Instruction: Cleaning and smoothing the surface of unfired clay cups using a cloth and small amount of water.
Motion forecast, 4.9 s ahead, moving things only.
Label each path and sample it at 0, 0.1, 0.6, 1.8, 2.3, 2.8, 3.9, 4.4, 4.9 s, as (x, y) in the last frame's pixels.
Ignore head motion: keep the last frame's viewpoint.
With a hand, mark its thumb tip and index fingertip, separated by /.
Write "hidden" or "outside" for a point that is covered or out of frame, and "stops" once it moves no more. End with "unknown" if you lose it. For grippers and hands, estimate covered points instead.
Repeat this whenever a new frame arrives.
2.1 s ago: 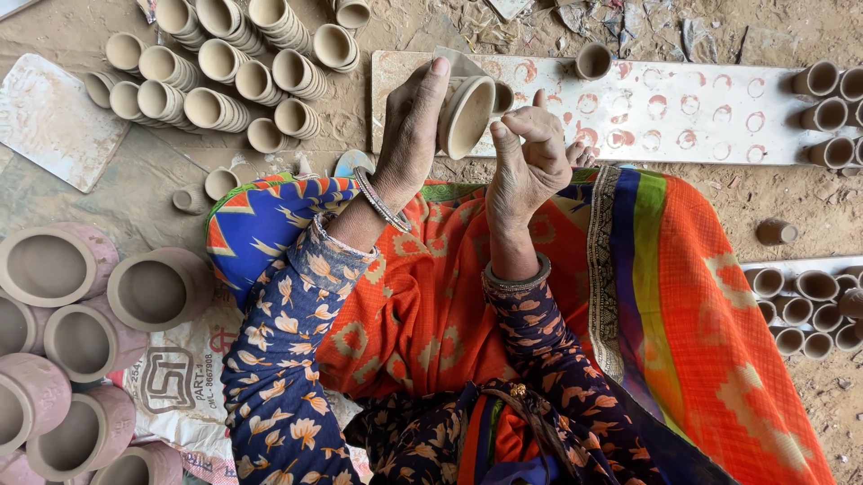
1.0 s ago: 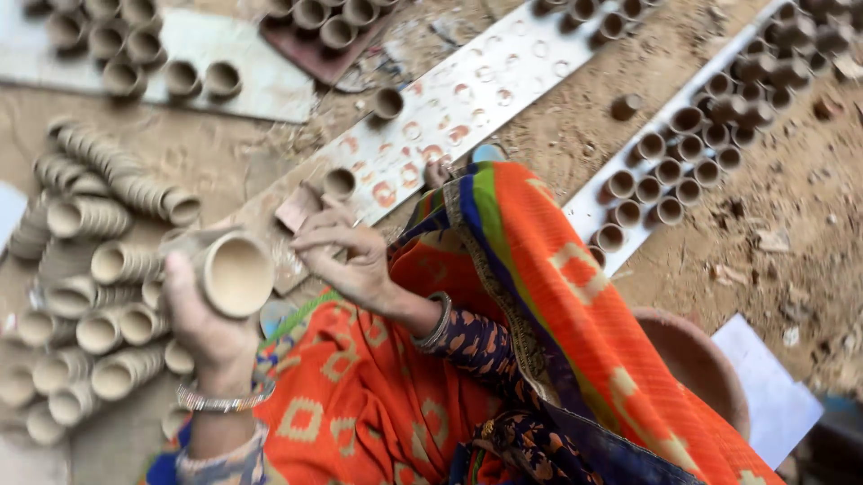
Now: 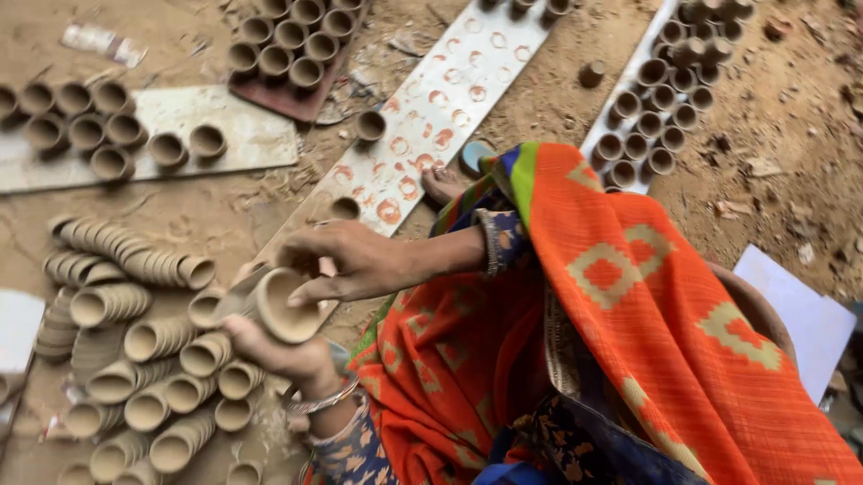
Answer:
small patterned clay cup: (285, 306) (288, 304) (308, 298) (318, 272) (292, 282) (317, 261) (310, 270) (307, 263) (296, 208)
grey sandpaper piece: (240, 296) (250, 299) (271, 296) (279, 270) hidden hidden (283, 263) (280, 259) (270, 255)
left hand: (222, 325)/(245, 276) (238, 322)/(253, 273) (272, 308)/(280, 274) (273, 286)/(300, 257) (267, 282)/(291, 254) (291, 263)/(308, 239) (302, 257)/(297, 244) (294, 265)/(292, 242) (260, 265)/(290, 269)
right hand: (298, 300)/(285, 267) (298, 297)/(297, 273) (315, 287)/(318, 278) (322, 255)/(336, 257) (323, 316)/(280, 247) (326, 307)/(279, 244) (323, 292)/(269, 260) (325, 291)/(277, 244) (303, 166)/(284, 219)

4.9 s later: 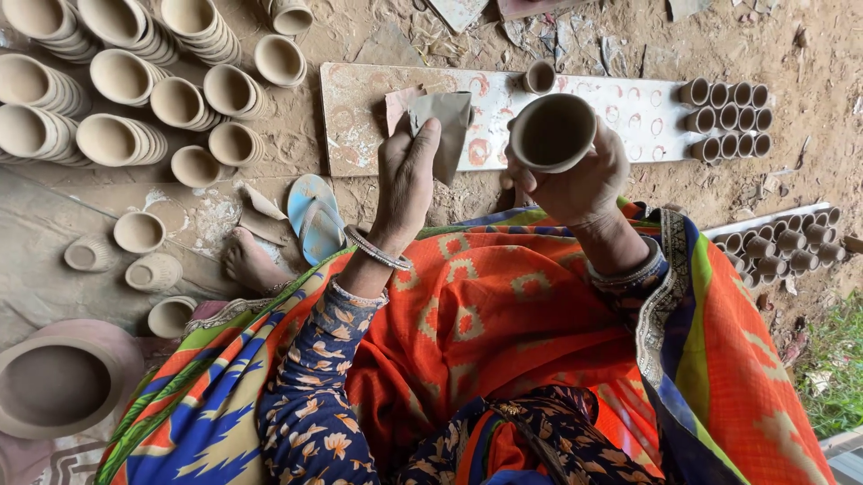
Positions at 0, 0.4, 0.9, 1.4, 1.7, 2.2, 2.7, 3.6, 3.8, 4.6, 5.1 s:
small patterned clay cup: (553, 132) (566, 157) (541, 163) (510, 190) (505, 193) (503, 194) (519, 183) (509, 140) (523, 117) (508, 177) (513, 153)
grey sandpaper piece: (442, 128) (452, 126) (472, 142) (487, 160) (483, 162) (480, 164) (430, 134) (459, 121) (416, 107) (458, 165) (472, 145)
left hand: (431, 126)/(436, 153) (441, 122)/(445, 116) (477, 141)/(479, 124) (501, 173)/(493, 153) (503, 167)/(483, 168) (501, 164)/(474, 173) (428, 126)/(438, 135) (448, 148)/(475, 147) (410, 136)/(437, 145) (425, 155)/(444, 157) (459, 149)/(474, 143)
right hand: (604, 115)/(533, 128) (594, 113)/(528, 143) (567, 112)/(514, 153) (534, 140)/(497, 159) (526, 145)/(486, 168) (525, 148)/(487, 166) (530, 141)/(495, 179) (525, 155)/(542, 126) (505, 163)/(535, 104) (530, 169)/(521, 157) (548, 154)/(521, 136)

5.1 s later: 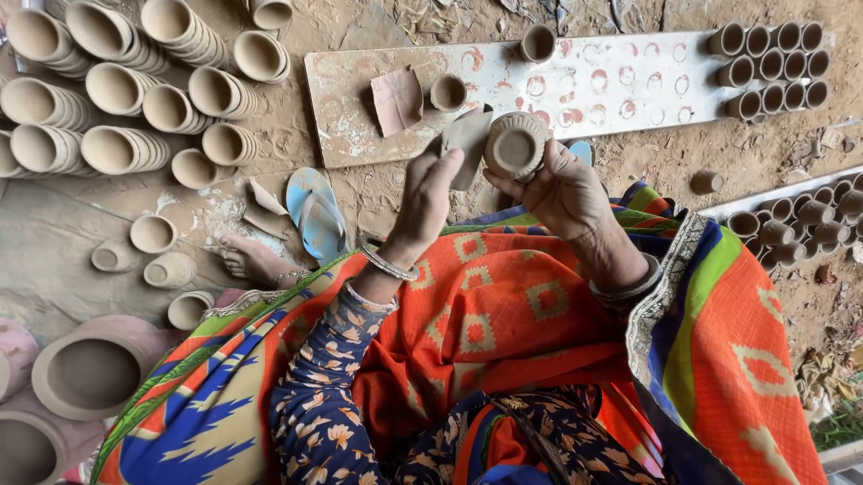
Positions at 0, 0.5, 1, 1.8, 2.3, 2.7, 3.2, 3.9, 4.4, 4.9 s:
small patterned clay cup: (515, 145) (513, 151) (499, 164) (493, 167) (490, 169) (479, 183) (466, 199) hidden hidden hidden
grey sandpaper piece: (465, 143) (473, 137) (472, 138) (468, 139) (465, 139) (465, 140) (464, 142) (421, 111) (293, 253) (220, 335)
left hand: (450, 149)/(469, 139) (475, 143)/(489, 109) (473, 146)/(487, 109) (505, 167)/(509, 125) (454, 140)/(487, 114) (518, 179)/(516, 131) (448, 138)/(471, 123) (360, 71)/(408, 67) (97, 313)/(130, 290) (217, 332)/(224, 323)
right hand: (553, 146)/(524, 125) (526, 178)/(519, 148) (504, 201)/(499, 172) (494, 197)/(488, 180) (494, 203)/(491, 179) (497, 191)/(497, 165) (480, 227)/(474, 192) (517, 117)/(505, 92) unknown

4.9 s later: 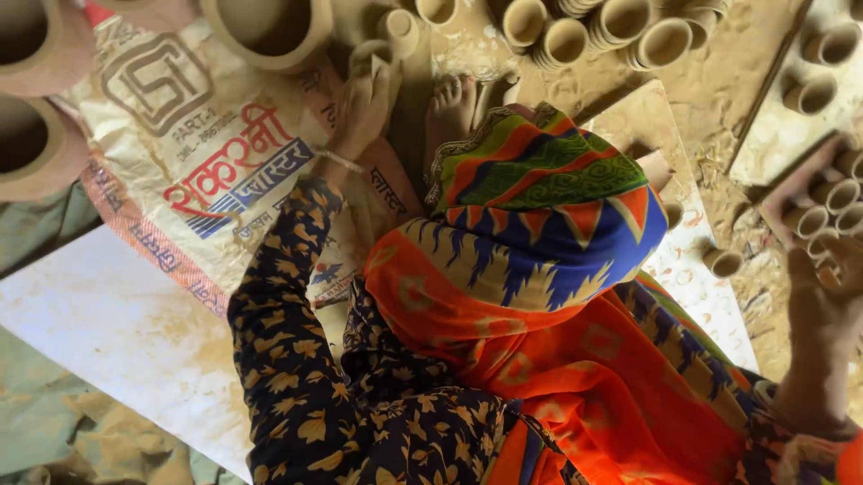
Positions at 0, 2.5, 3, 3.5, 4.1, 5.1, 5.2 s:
small patterned clay cup: hidden (738, 270) (796, 307) outside (813, 328) (721, 287) (718, 281)
grey sandpaper piece: (375, 70) hidden hidden (497, 144) outside (781, 239) (775, 232)
right hand: (795, 258)/(811, 251) (744, 296)/(724, 278) (790, 315)/(782, 304) outside outside/(802, 291) (772, 265)/(707, 266) (770, 263)/(707, 259)

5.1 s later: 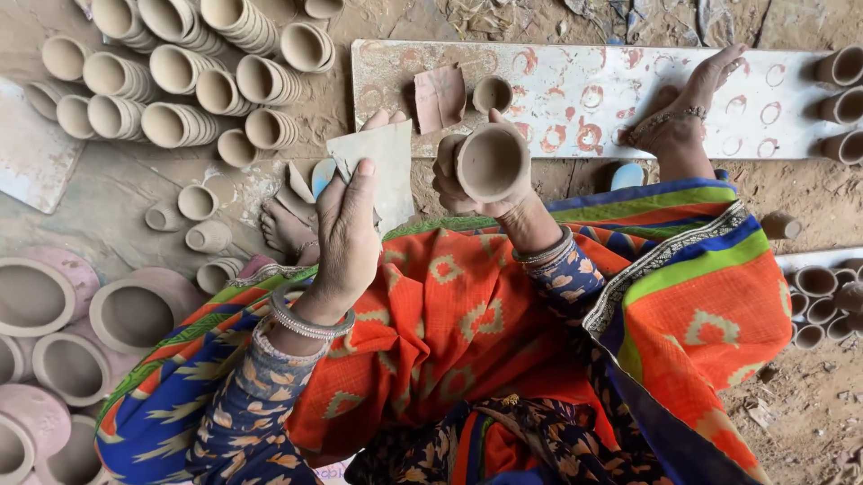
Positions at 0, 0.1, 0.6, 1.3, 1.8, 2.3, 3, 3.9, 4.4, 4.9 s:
small patterned clay cup: (492, 163) (484, 164) (463, 170) hidden hidden hidden (518, 149) (553, 132) (655, 105) (685, 109)
grey sandpaper piece: (379, 168) (370, 170) (346, 179) (362, 164) (371, 156) (380, 158) (390, 161) (377, 160) (369, 151) (369, 151)
left hand: (363, 162)/(382, 117) (360, 163)/(378, 118) (351, 168)/(365, 123) (503, 239)/(512, 217) (422, 142)/(432, 107) (477, 214)/(475, 161) (372, 116)/(411, 89) (370, 158)/(360, 156) (449, 159)/(442, 138) (455, 160)/(451, 141)
right hand: (501, 108)/(457, 172) (497, 110)/(452, 169) (489, 126)/(448, 138) (476, 133)/(447, 150) (453, 150)/(445, 160) (457, 165)/(458, 165) (546, 121)/(491, 122) (581, 113)/(519, 122) (673, 97)/(616, 90) (694, 101)/(644, 90)

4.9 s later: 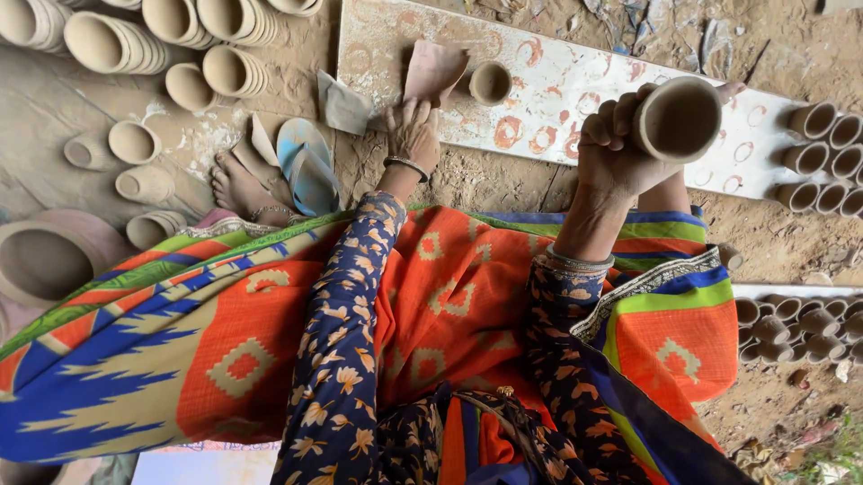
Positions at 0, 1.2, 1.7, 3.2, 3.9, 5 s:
small patterned clay cup: (678, 120) (589, 81) (575, 86) (520, 132) (517, 162) (431, 165)
pink sandpaper piece: (434, 71) (454, 136) (485, 119) stops
folded tan sandpaper sheet: (258, 148) (258, 148) (293, 125) (568, 105) (495, 131) (410, 167)
left hand: (433, 129)/(432, 108) (445, 79)/(440, 62) (316, 134)/(297, 130) (513, 129)/(513, 105) (508, 173)/(542, 117) (420, 113)/(424, 88)
right hand: (687, 115)/(646, 94) (635, 81)/(571, 79) (619, 78)/(567, 74) (513, 111)/(522, 96) (498, 129)/(488, 91) (448, 126)/(428, 141)

